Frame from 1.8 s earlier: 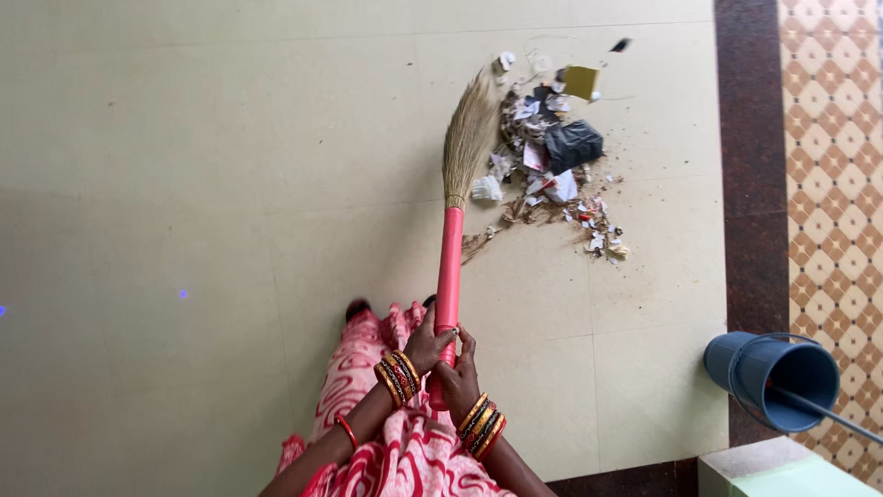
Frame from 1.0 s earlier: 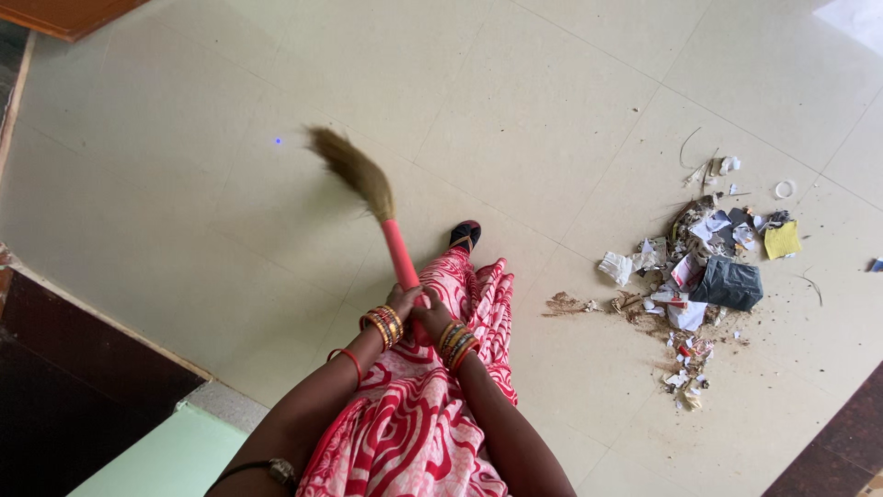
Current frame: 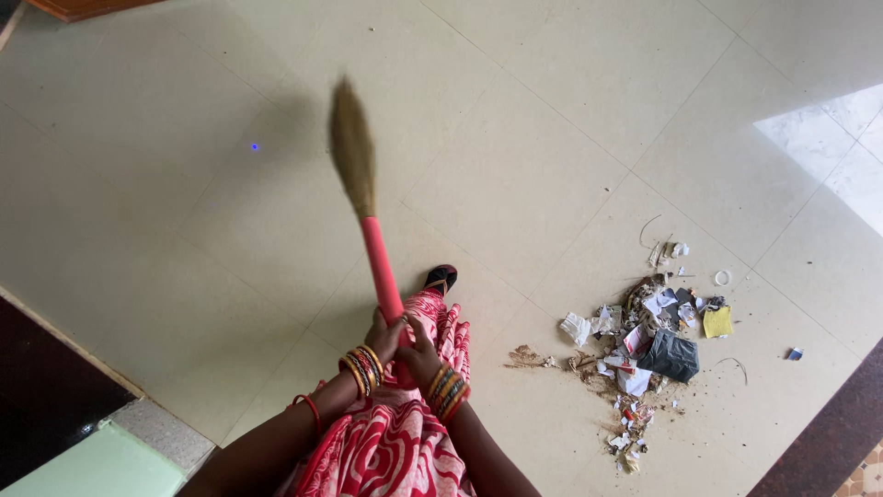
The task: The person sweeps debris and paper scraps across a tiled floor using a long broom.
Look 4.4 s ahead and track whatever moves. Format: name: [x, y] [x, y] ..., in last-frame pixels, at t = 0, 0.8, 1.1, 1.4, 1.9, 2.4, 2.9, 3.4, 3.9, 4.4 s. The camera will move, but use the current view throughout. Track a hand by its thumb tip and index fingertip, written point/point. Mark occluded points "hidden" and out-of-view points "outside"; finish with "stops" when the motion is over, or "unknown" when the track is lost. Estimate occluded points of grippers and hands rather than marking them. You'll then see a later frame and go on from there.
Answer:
grass broom with pink handle: [370, 228] [569, 265] [510, 211] [385, 128] [545, 161] [619, 197] [621, 203] [762, 292] [722, 257] [734, 259]
left hand: [404, 318]/[392, 308] [525, 321]/[513, 302] [475, 306]/[469, 277] [410, 213]/[404, 210] [526, 234]/[514, 217] [570, 273]/[559, 246] [607, 271]/[589, 260] [685, 347]/[668, 332] [683, 304]/[657, 303] [682, 303]/[670, 306]
right hand: [398, 349]/[406, 315] [512, 315]/[524, 313] [456, 324]/[480, 302] [405, 235]/[415, 208] [514, 243]/[523, 232] [553, 285]/[574, 276] [599, 284]/[600, 272] [694, 350]/[702, 348] [695, 304]/[681, 294] [717, 291]/[701, 285]

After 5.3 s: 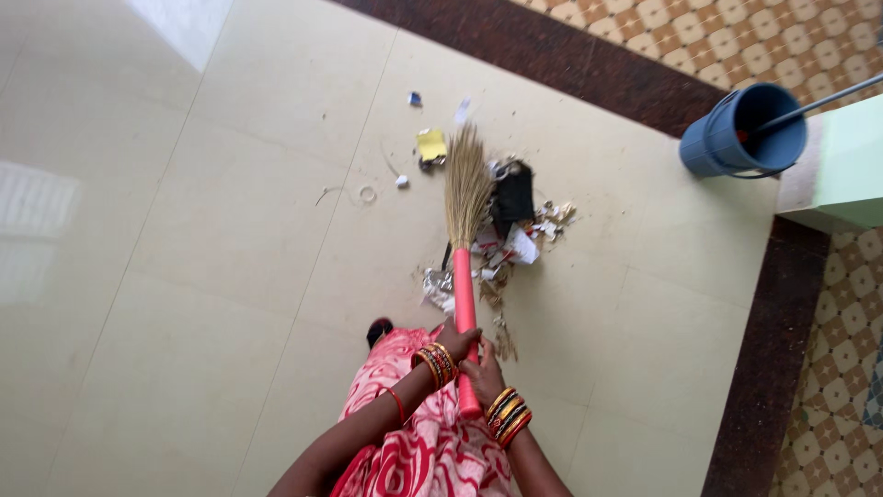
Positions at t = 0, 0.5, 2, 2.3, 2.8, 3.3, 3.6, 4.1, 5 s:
grass broom with pink handle: [462, 264] [351, 300] [429, 155] [369, 116] [418, 104] [472, 191] [429, 322] [381, 292] [461, 73]
pile of paper scraps and debris: [497, 231] [495, 210] [495, 210] [495, 210] [495, 210] [495, 210] [495, 210] [495, 210] [519, 0]
yellow paper square: [432, 144] [426, 129] [477, 52] [472, 116] [472, 116] [472, 116] [472, 116] [472, 116] outside
crumpled white wrapper: [458, 303] [458, 303] [458, 303] [458, 303] [458, 303] [458, 303] [458, 303] [458, 303] [488, 99]
small round clear lid: [367, 193] [367, 193] [469, 37] [465, 91] [465, 91] [465, 91] [465, 91] [465, 91] outside
left hand: [477, 330]/[464, 326] [399, 340]/[387, 346] [440, 217]/[426, 219] [392, 182]/[371, 180] [424, 160]/[409, 161] [404, 238]/[407, 229] [330, 306]/[315, 305] [333, 276]/[298, 286] [398, 100]/[394, 121]
right hand: [461, 363]/[475, 337] [398, 371]/[396, 343] [425, 230]/[438, 216] [383, 198]/[395, 181] [408, 159]/[421, 154] [376, 241]/[414, 234] [349, 316]/[367, 330] [331, 282]/[327, 294] [397, 105]/[423, 116]

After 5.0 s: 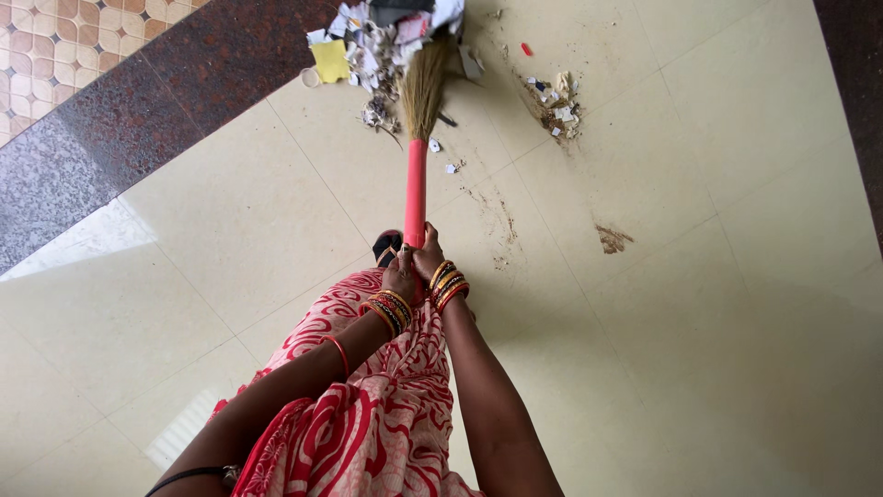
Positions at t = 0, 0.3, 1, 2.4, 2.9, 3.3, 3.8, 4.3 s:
grass broom with pink handle: [417, 159] [408, 173] [503, 312] [521, 247] [607, 287] [550, 191] [573, 172] [613, 188]
pile of paper scraps and debris: [393, 34] [333, 13] stops
yellow paper square: [330, 59] [270, 45] [275, 39] stops
crumpled white wrapper: [422, 105] [367, 39] hidden [367, 23] stops
small round clear lid: [310, 77] [259, 77] [263, 70] stops
left hand: [407, 252]/[416, 261] [401, 286]/[413, 290] [451, 370]/[443, 371] [454, 343]/[450, 333] [571, 321]/[563, 326] [510, 273]/[509, 270] [536, 300]/[534, 296] [592, 267]/[586, 265]
right hand: [406, 249]/[426, 225] [401, 276]/[422, 245] [442, 361]/[461, 355] [455, 335]/[485, 310] [564, 320]/[569, 314] [519, 263]/[537, 242] [563, 284]/[574, 246] [591, 257]/[601, 236]

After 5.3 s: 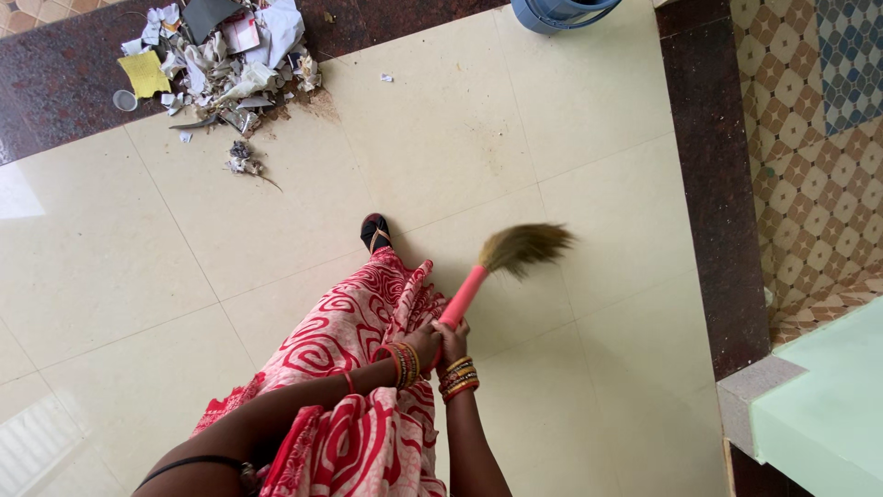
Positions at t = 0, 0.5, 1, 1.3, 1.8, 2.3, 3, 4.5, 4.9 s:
grass broom with pink handle: [477, 276] [403, 160] [528, 170] [444, 117] [367, 61] outside outside outside outside
pile of paper scraps and debris: [232, 62] [232, 62] [232, 62] [232, 62] [232, 62] [232, 62] [232, 62] [232, 62] outside
left hand: [438, 346]/[438, 337] [415, 290]/[411, 283] [494, 231]/[491, 230] [434, 205]/[428, 202] [420, 199]/[399, 181] [475, 56]/[462, 58] outside outside outside
right hand: [435, 323]/[453, 311] [411, 271]/[430, 240] [494, 220]/[509, 216] [432, 191]/[447, 177] [410, 174]/[418, 141] [460, 46]/[463, 33] outside outside outside

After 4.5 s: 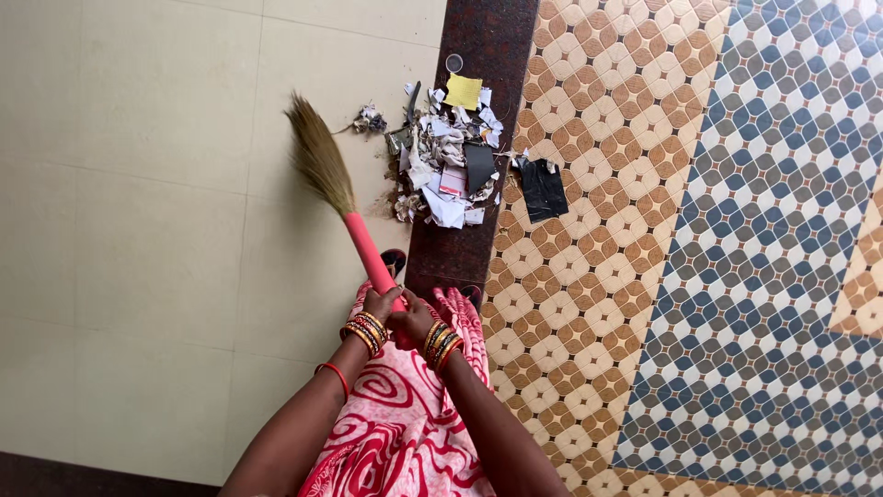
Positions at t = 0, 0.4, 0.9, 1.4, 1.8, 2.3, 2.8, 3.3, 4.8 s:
grass broom with pink handle: [355, 224] [455, 233] [504, 256] [379, 301] [458, 304] [488, 291] [411, 296] [477, 259] [460, 146]
pile of paper scraps and debris: [446, 156] [466, 158] [576, 172] [560, 158] stops
yellow paper square: [464, 91] [464, 91] [575, 100] [580, 90] stops
small round clear lid: [454, 62] [454, 62] [454, 62] [454, 62] [454, 62] [454, 62] [454, 62] [454, 62] [461, 18]
left hand: [402, 287]/[397, 291] [476, 308]/[468, 295] [512, 346]/[489, 331] [438, 371]/[421, 373] [492, 377]/[476, 375] [509, 392]/[486, 374] [456, 362]/[437, 362] [489, 356]/[470, 343] [472, 234]/[454, 228]
right hand: [391, 320]/[391, 292] [456, 336]/[459, 314] [496, 383]/[510, 350] [437, 415]/[434, 381] [474, 412]/[475, 385] [491, 436]/[500, 393] [447, 400]/[448, 370] [469, 392]/[481, 361] [455, 242]/[463, 223]

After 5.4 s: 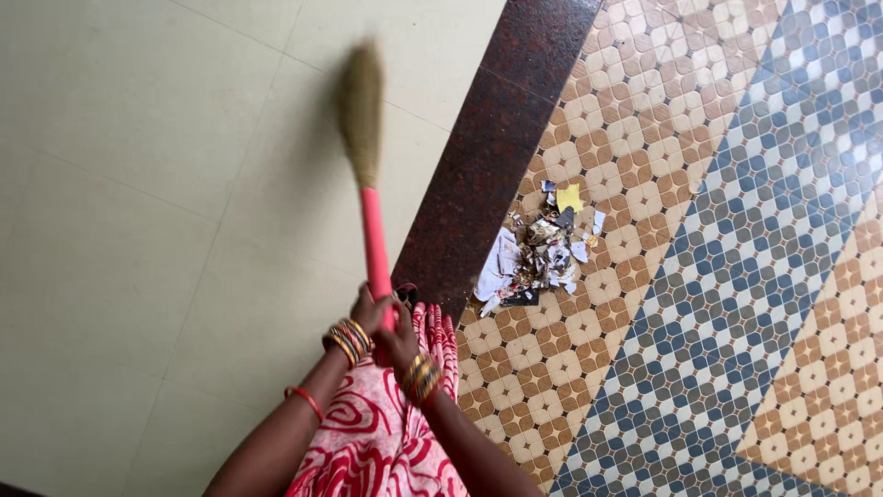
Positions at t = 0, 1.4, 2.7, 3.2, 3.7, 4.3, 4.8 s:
grass broom with pink handle: [370, 197] [390, 116] [515, 377] [482, 436] [511, 483] outside [562, 461]
left hand: [394, 296]/[378, 285] [410, 189]/[398, 188] [529, 440]/[504, 418] outside/[500, 490] outside outside outside
right hand: [381, 331]/[392, 301] [397, 209]/[406, 191] [531, 488]/[531, 457] outside outside outside outside

